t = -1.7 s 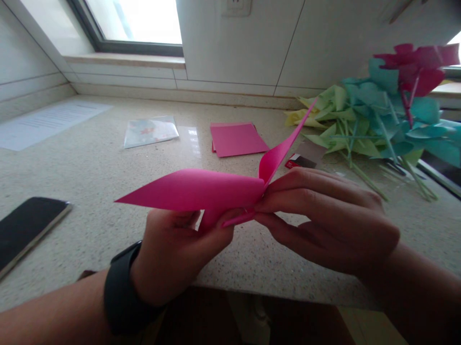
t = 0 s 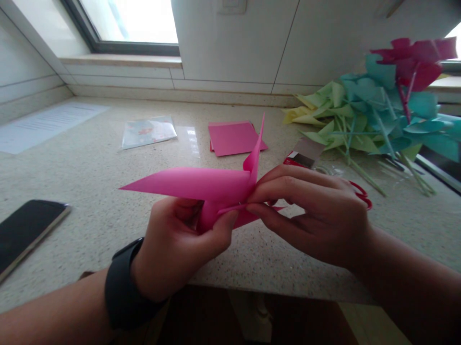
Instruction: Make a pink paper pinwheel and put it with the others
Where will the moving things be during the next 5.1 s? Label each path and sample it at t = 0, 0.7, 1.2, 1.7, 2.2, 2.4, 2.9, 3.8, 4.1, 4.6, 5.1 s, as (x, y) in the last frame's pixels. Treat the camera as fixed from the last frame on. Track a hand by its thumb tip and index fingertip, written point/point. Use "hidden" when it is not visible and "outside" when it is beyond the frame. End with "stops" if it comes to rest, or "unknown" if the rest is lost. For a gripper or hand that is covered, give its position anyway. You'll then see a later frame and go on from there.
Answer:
pink plastic straw: (274, 208) (273, 209) (241, 204) (240, 201) (240, 201) (240, 201) (255, 201) stops
left hand: (238, 216)/(238, 207) (238, 215)/(237, 206) (235, 212)/(232, 206) (235, 208)/(235, 201) (237, 208)/(237, 202) (238, 209)/(240, 201) (238, 209)/(235, 208) (241, 206)/(237, 207) stops

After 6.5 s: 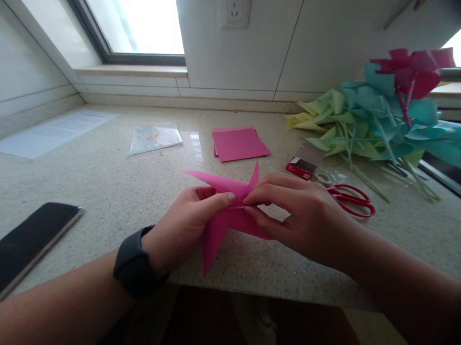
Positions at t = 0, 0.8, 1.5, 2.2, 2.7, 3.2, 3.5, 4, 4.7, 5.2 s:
pink paper pinwheel head: (232, 203) (233, 200) (236, 195) (248, 194) (248, 194) (255, 193) (306, 147) (317, 139) (303, 177) (306, 188)
pink plastic straw: (246, 208) (247, 209) (300, 228) (328, 237) (328, 237) (328, 237) (328, 237) (318, 228) (306, 199) (290, 188)
left hand: (240, 197)/(247, 195) (243, 202)/(249, 193) (237, 193)/(241, 190) (251, 192)/(249, 192) (254, 200)/(249, 201) (265, 199)/(261, 189) (234, 181)/(251, 186) (302, 225)/(298, 225) (287, 211)/(296, 210) (288, 205)/(295, 206)
right hand: (251, 211)/(247, 211) (252, 211)/(248, 211) (259, 174)/(256, 176) (267, 210)/(251, 198) (250, 203)/(246, 200) (260, 200)/(248, 190) (315, 152)/(304, 149) (321, 146)/(319, 149) (297, 185)/(301, 185) (305, 205)/(311, 196)

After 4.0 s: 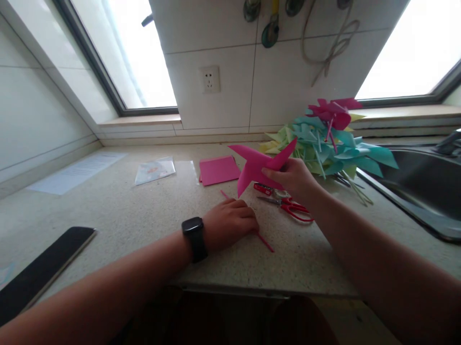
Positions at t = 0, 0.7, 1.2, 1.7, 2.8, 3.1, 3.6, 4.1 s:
pink paper pinwheel head: (260, 167) (244, 194) (242, 201) (240, 202) stops
pink plastic straw: (252, 227) (212, 204) (202, 200) (203, 202) (220, 204) (219, 204) (220, 203) (200, 203)
left hand: (255, 230)/(256, 231) (228, 216)/(233, 215) (224, 212)/(227, 211) (226, 215)/(228, 214) (223, 213)/(226, 216) (224, 214)/(227, 215) (222, 216)/(227, 212) (222, 215)/(229, 208)
right hand: (261, 172)/(264, 173) (241, 199)/(244, 199) (243, 212)/(242, 205) (242, 213)/(239, 207) (239, 216)/(236, 209) (241, 214)/(237, 212) (241, 216)/(239, 215) (236, 215)/(232, 210)

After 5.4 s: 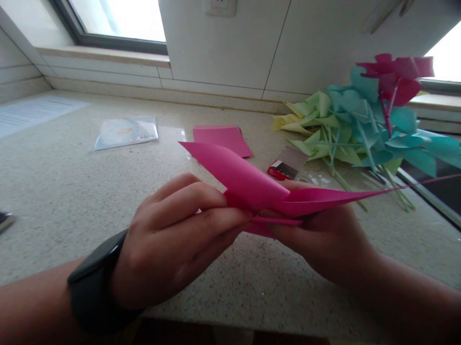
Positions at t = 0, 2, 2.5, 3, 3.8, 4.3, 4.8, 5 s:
pink paper pinwheel head: (264, 201) hidden hidden (274, 217) (263, 201) (261, 200) stops
pink plastic straw: (254, 219) (260, 233) (258, 233) (258, 233) (249, 214) (249, 213) (248, 209) (216, 211)
left hand: (236, 221)/(251, 220) (247, 226)/(264, 235) (246, 227)/(258, 228) (246, 227)/(255, 230) (240, 216)/(249, 218) (242, 214)/(249, 219) (237, 213)/(249, 214) (232, 210)/(239, 211)

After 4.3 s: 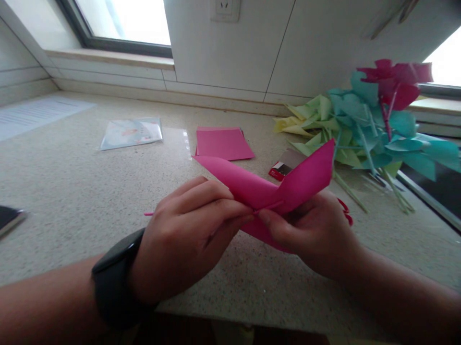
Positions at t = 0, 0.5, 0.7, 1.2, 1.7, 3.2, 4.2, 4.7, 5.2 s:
pink paper pinwheel head: (264, 200) (261, 199) (260, 199) (256, 200) (254, 196) (256, 200) (256, 200) (254, 193) (261, 187)
pink plastic straw: (252, 212) (251, 209) (220, 210) (248, 210) (249, 206) (254, 213) (254, 209) (254, 200) hidden
left hand: (246, 213)/(252, 218) (241, 212)/(252, 213) (235, 210)/(242, 211) (255, 214)/(267, 204) (253, 212)/(276, 196) (252, 217)/(254, 222) (251, 213)/(252, 208) (251, 205)/(258, 194) (277, 206)/(274, 196)
right hand: (256, 215)/(270, 230) (255, 210)/(268, 224) (254, 210)/(271, 224) (255, 208)/(261, 218) (252, 207)/(252, 214) (256, 218)/(268, 226) (254, 213)/(255, 218) (253, 205)/(252, 207) (261, 198)/(256, 196)

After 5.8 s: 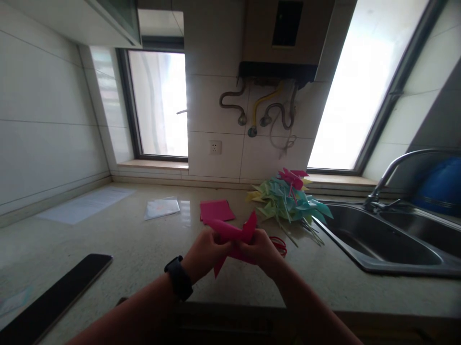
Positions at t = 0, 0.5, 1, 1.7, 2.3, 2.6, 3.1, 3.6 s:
pink paper pinwheel head: (232, 240) (230, 248) (237, 249) (242, 244) (241, 237) (243, 233) (249, 240) (249, 238)
pink plastic straw: hidden hidden hidden (227, 250) (227, 251) (227, 252) (226, 253) (221, 268)
left hand: (236, 244)/(239, 242) (233, 253)/(234, 252) (234, 256)/(236, 250) (226, 254)/(222, 256) (220, 248)/(219, 254) (223, 246)/(221, 254) (230, 259)/(233, 258) (234, 263)/(236, 260)
right hand: (235, 245)/(233, 246) (231, 253)/(231, 251) (240, 249)/(239, 251) (251, 246)/(251, 250) (259, 244)/(257, 250) (264, 240)/(260, 240) (260, 240)/(265, 235) (261, 239)/(263, 237)

